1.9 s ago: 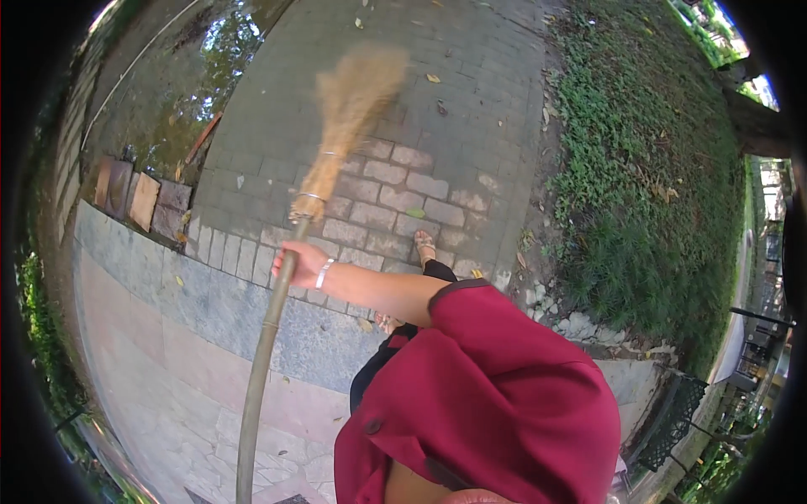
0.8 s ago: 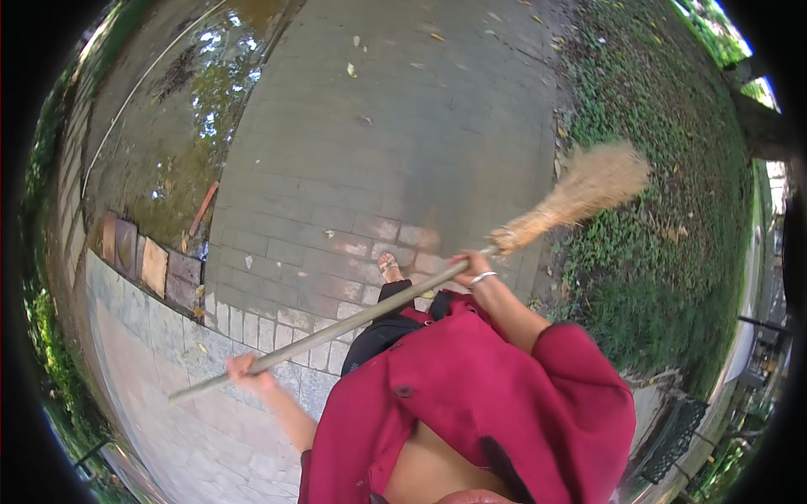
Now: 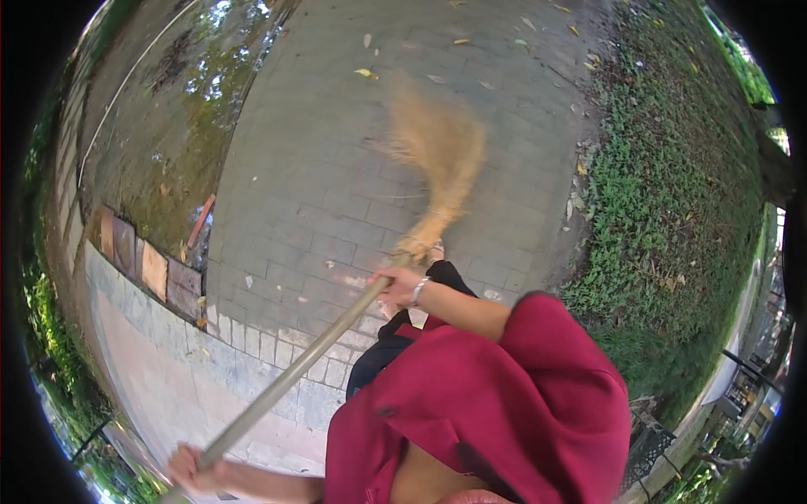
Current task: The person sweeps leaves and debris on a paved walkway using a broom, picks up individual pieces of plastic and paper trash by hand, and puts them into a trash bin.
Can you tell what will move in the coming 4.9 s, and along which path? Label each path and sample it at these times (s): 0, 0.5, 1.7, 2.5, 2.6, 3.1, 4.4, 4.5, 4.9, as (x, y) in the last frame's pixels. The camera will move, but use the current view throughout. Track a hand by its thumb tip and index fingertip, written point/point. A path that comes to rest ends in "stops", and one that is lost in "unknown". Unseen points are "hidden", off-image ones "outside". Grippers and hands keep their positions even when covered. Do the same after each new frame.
straw broom with bamboo handle: (376, 289) (489, 219) (445, 31) outside outside outside outside outside outside
left hand: (168, 463)/(191, 473) (241, 246)/(247, 263) (268, 1)/(266, 6) unknown
right hand: (378, 270)/(375, 273) (518, 209)/(516, 211) (493, 68)/(489, 70) outside outside outside outside outside outside

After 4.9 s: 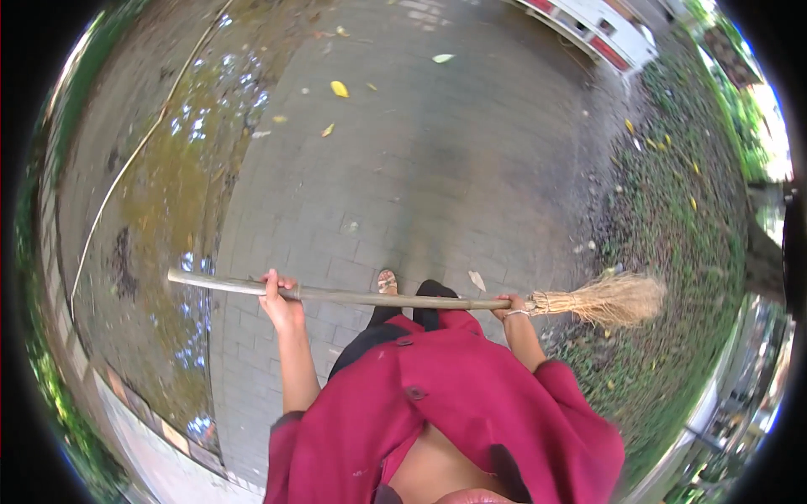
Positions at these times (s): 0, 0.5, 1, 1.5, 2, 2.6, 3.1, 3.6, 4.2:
straw broom with bamboo handle: (448, 302) (325, 208) (358, 174) (485, 183) (427, 96) (342, 2) (490, 29) outside outside
left hand: (269, 276)/(267, 282) outside (225, 454)/(263, 461) (365, 116)/(357, 122) (194, 180)/(204, 194) outside outside outside outside
right hand: (505, 291)/(505, 293) (312, 218)/(313, 225) (350, 182)/(349, 187) (538, 203)/(536, 204) (434, 102)/(431, 106) (330, 30)/(330, 32) (528, 81)/(525, 82) (507, 30)/(502, 31) outside

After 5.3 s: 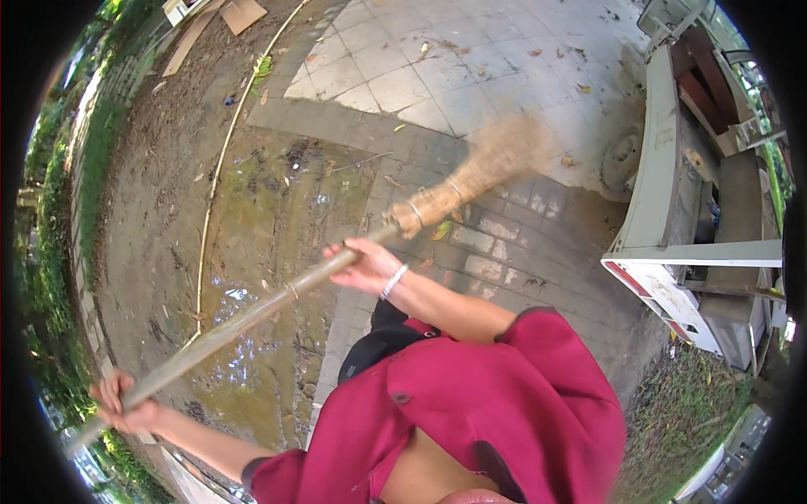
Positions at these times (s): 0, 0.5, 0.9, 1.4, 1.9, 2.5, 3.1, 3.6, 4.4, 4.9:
straw broom with bamboo handle: (353, 255) (236, 222) (254, 102) (436, 57) outside outside outside outside outside outside
right hand: (349, 240)/(345, 245) (238, 209)/(232, 216) (242, 104)/(239, 110) (455, 90)/(451, 93) outside (501, 3)/(500, 3) outside outside outside outside

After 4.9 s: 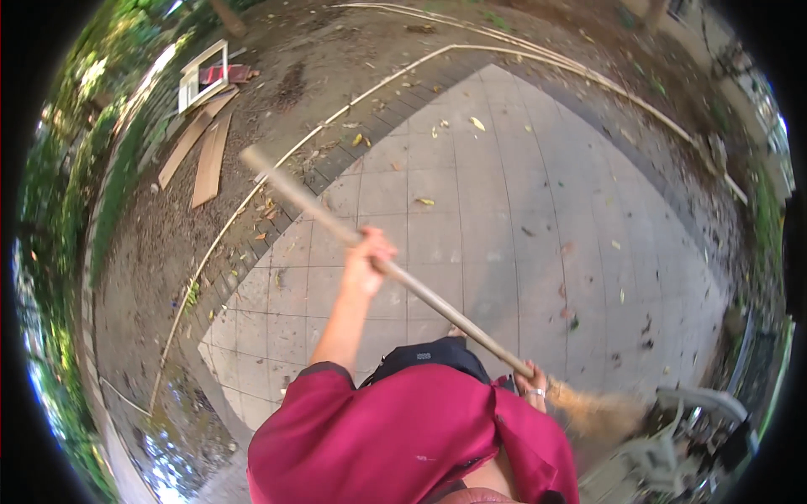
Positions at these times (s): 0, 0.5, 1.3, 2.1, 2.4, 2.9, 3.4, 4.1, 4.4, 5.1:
straw broom with bamboo handle: (456, 318) (459, 220) (643, 276) (677, 176) (695, 217) (713, 212) (723, 189) (739, 233) (733, 207) (721, 184)
left hand: (378, 238)/(373, 236) (344, 156)/(338, 158) (603, 135)/(603, 139) (664, 82)/(661, 84) (648, 115)/(647, 122) (720, 149)/(720, 156) (727, 126)/(726, 132) (747, 191)/(746, 193) (742, 180)/(741, 185) (745, 226)/(744, 230)
right hand: (534, 364)/(531, 362) (514, 219)/(514, 220) (627, 300)/(624, 300) (655, 170)/(654, 171) (686, 227)/(684, 227) (693, 223)/(691, 224) (713, 182)/(712, 182) (730, 269)/(730, 269) (720, 214)/(720, 215) (706, 177)/(706, 179)

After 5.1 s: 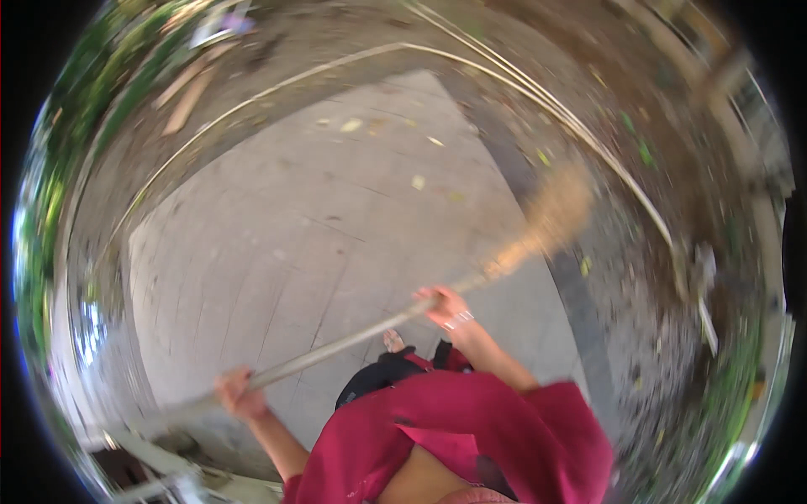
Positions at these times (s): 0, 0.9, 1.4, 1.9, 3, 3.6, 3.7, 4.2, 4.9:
straw broom with bamboo handle: (403, 316) (230, 198) (196, 179) (166, 251) (190, 151) (171, 79) (179, 83) (240, 71) (239, 39)
left hand: (227, 384)/(233, 389) (156, 200)/(154, 206) (122, 235)/(123, 235) (97, 245)/(97, 251) (127, 141)/(127, 144) (110, 111)/(110, 116) (115, 119)/(116, 123) (197, 58)/(197, 61) (177, 79)/(182, 78)
right hand: (435, 288)/(433, 290) (304, 167)/(304, 167) (245, 156)/(245, 160) (249, 230)/(248, 235) (267, 142)/(266, 146) (202, 78)/(203, 79) (213, 77)/(213, 78) (306, 71)/(304, 70) (244, 40)/(245, 41)

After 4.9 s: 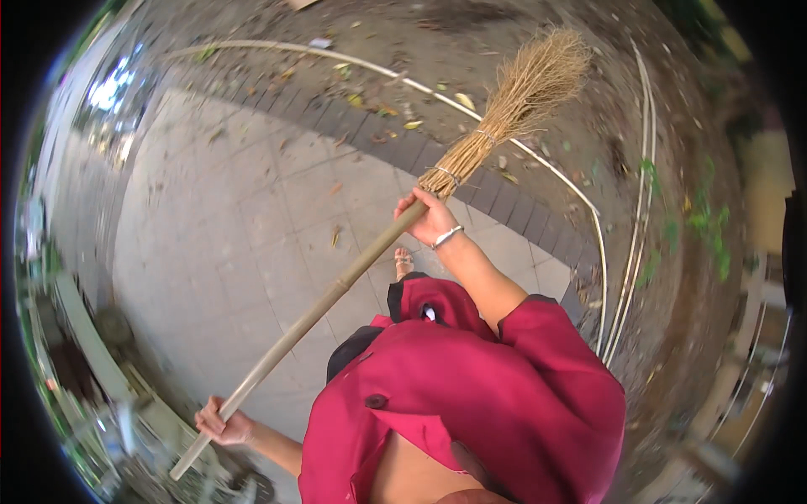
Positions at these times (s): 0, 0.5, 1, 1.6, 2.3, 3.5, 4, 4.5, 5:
straw broom with bamboo handle: (392, 233) (350, 460) outside (456, 350) (325, 455) (210, 219) (115, 311) (123, 196) (136, 160)
left hand: (200, 426)/(211, 432) outside outside (390, 456)/(391, 455) outside (153, 366)/(159, 370) (112, 467)/(114, 461) (59, 306)/(63, 306) (93, 259)/(95, 259)
right hand: (411, 192)/(411, 199) (337, 461)/(341, 462) (410, 502)/(414, 501) (479, 263)/(481, 264) (317, 445)/(320, 443) (250, 172)/(255, 173) (124, 319)/(126, 319) (151, 199)/(152, 202) (172, 125)/(171, 126)

